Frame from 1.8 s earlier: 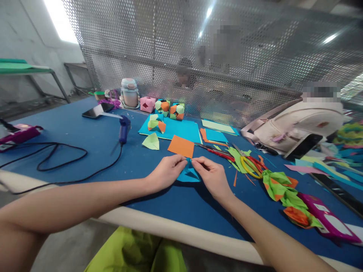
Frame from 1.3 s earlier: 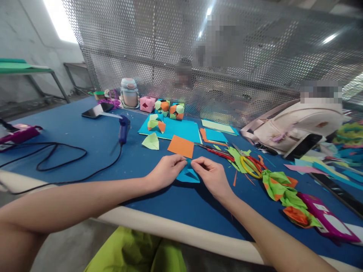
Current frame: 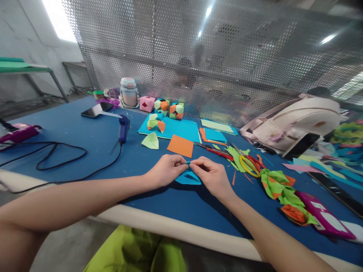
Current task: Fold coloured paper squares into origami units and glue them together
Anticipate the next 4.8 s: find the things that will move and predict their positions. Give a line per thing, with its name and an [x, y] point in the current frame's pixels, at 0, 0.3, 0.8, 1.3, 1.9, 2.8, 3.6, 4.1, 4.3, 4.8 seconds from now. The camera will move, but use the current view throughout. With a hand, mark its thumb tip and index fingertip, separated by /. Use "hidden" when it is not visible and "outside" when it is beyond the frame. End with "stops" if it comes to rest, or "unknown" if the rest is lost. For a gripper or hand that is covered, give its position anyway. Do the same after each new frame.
blue folded paper unit: [188, 176] [188, 177] [190, 175] [189, 177] [189, 178] [187, 178] [182, 165] [186, 167] [185, 166] [184, 170]
left hand: [188, 166]/[186, 171] [188, 167]/[186, 173] [189, 169]/[186, 174] [185, 172]/[181, 175] [190, 176]/[187, 176] [188, 174]/[184, 175] [185, 164]/[182, 166] [189, 165]/[185, 169] [188, 159]/[180, 168] [186, 161]/[185, 167]

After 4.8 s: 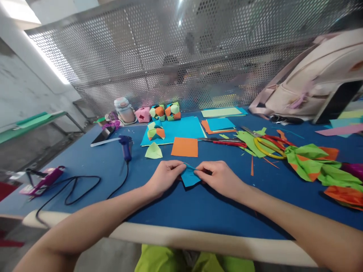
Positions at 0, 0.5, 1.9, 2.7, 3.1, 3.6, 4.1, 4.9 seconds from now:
blue folded paper unit: [189, 176] [192, 181] [193, 175] [194, 181] [172, 149] [137, 126] [151, 138] [170, 157]
light green folded paper unit: [154, 152] [154, 152] [154, 152] [154, 152] [154, 152] [154, 152] [181, 143] [181, 151]
left hand: [189, 166]/[191, 172] [191, 169]/[191, 171] [188, 166]/[189, 169] [192, 175]/[194, 177] [172, 147]/[171, 148] [139, 127]/[137, 126] unknown
right hand: [196, 171]/[197, 178] [197, 172]/[199, 181] [199, 167]/[198, 172] [197, 173]/[192, 171] [202, 154]/[200, 153] [160, 148]/[159, 146] [179, 139]/[184, 141] [181, 146]/[184, 148]

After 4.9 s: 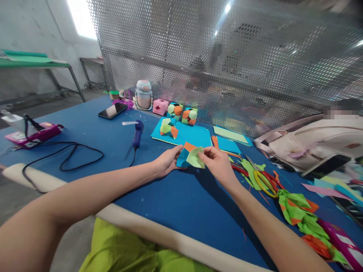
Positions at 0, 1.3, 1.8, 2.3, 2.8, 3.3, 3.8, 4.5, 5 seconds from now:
blue folded paper unit: [182, 159] hidden [187, 173] [184, 171] [187, 174] [187, 175] [186, 174] [187, 176] [188, 177]
light green folded paper unit: [196, 158] [189, 165] [192, 164] [188, 162] [188, 163] [189, 165] [189, 163] [190, 166] [190, 167]
left hand: [185, 146]/[190, 151] [188, 159]/[187, 158] [190, 166]/[193, 158] [186, 160]/[187, 159] [189, 162]/[187, 160] [188, 162]/[187, 163] [189, 159]/[187, 166] [192, 160]/[193, 164] [192, 158]/[192, 163]
right hand: [199, 153]/[198, 155] [195, 161]/[195, 164] [196, 159]/[198, 165] [194, 161]/[196, 158] [194, 161]/[194, 165] [191, 163]/[191, 169] [193, 162]/[193, 168] [195, 160]/[191, 161] [195, 159]/[191, 163]

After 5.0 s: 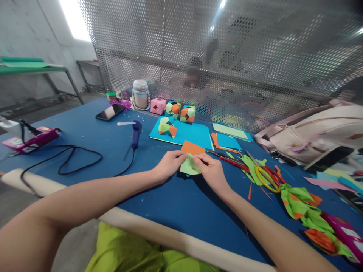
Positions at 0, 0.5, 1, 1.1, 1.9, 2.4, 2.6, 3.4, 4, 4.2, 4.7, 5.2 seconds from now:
blue folded paper unit: [187, 175] [184, 165] [181, 157] [181, 157] [186, 175] [183, 167] [183, 163] [180, 166] [177, 168] stops
left hand: [190, 156]/[191, 161] [192, 160]/[193, 161] [185, 162]/[188, 161] [185, 163]/[189, 162] [190, 157]/[190, 162] [190, 153]/[191, 158] [186, 154]/[188, 156] [191, 153]/[189, 161] [194, 149]/[193, 158] [196, 150]/[193, 158] [197, 152]/[192, 159] [195, 153]/[191, 161]

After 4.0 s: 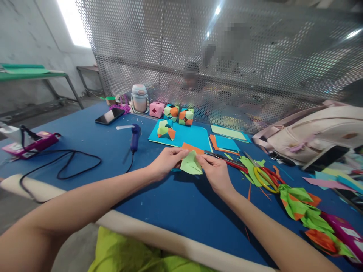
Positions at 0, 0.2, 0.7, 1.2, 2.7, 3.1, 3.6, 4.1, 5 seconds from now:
blue folded paper unit: [176, 170] [176, 170] [176, 170] [176, 170] [176, 170] [176, 170] [176, 170] [176, 170] [183, 157]
light green folded paper unit: [191, 163] [191, 164] [191, 165] [191, 167] [190, 170] [189, 160] [188, 162] [203, 147] [194, 149]
left hand: [192, 151]/[192, 160] [194, 152]/[191, 160] [195, 154]/[190, 161] [193, 155]/[190, 164] [193, 157]/[193, 162] [187, 156]/[185, 160] [183, 161]/[183, 164] [174, 151]/[178, 149] [183, 155]/[181, 155]
right hand: [196, 157]/[192, 159] [196, 158]/[191, 160] [195, 158]/[192, 163] [194, 160]/[194, 165] [193, 161]/[193, 166] [194, 159]/[193, 167] [190, 162]/[195, 171] [204, 148]/[205, 154] [198, 151]/[197, 158]

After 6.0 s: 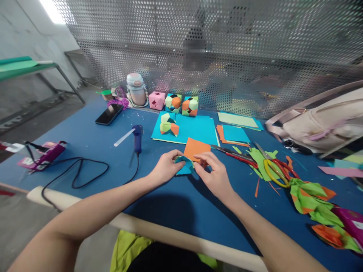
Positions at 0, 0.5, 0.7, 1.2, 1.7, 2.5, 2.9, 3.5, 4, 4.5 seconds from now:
blue folded paper unit: [184, 167] [187, 173] [188, 171] [185, 171] [185, 174] [189, 181] [190, 173] [185, 171] [184, 175] hidden
light green folded paper unit: [192, 165] [183, 163] [183, 162] [178, 177] [195, 171] [195, 177] [193, 163] [189, 163] [189, 183] hidden
left hand: [185, 163]/[187, 160] [189, 169]/[193, 165] [190, 170]/[192, 165] [185, 165]/[190, 164] [184, 169]/[189, 169] [185, 175]/[188, 174] [189, 170]/[194, 174] [186, 167]/[191, 170] [188, 167]/[192, 174] unknown
right hand: [195, 163]/[192, 158] [194, 163]/[192, 166] [194, 162]/[194, 166] [193, 163]/[195, 165] [190, 170]/[193, 176] [191, 175]/[192, 177] [193, 170]/[194, 171] [187, 170]/[189, 169] [186, 166]/[189, 174] [164, 148]/[167, 144]

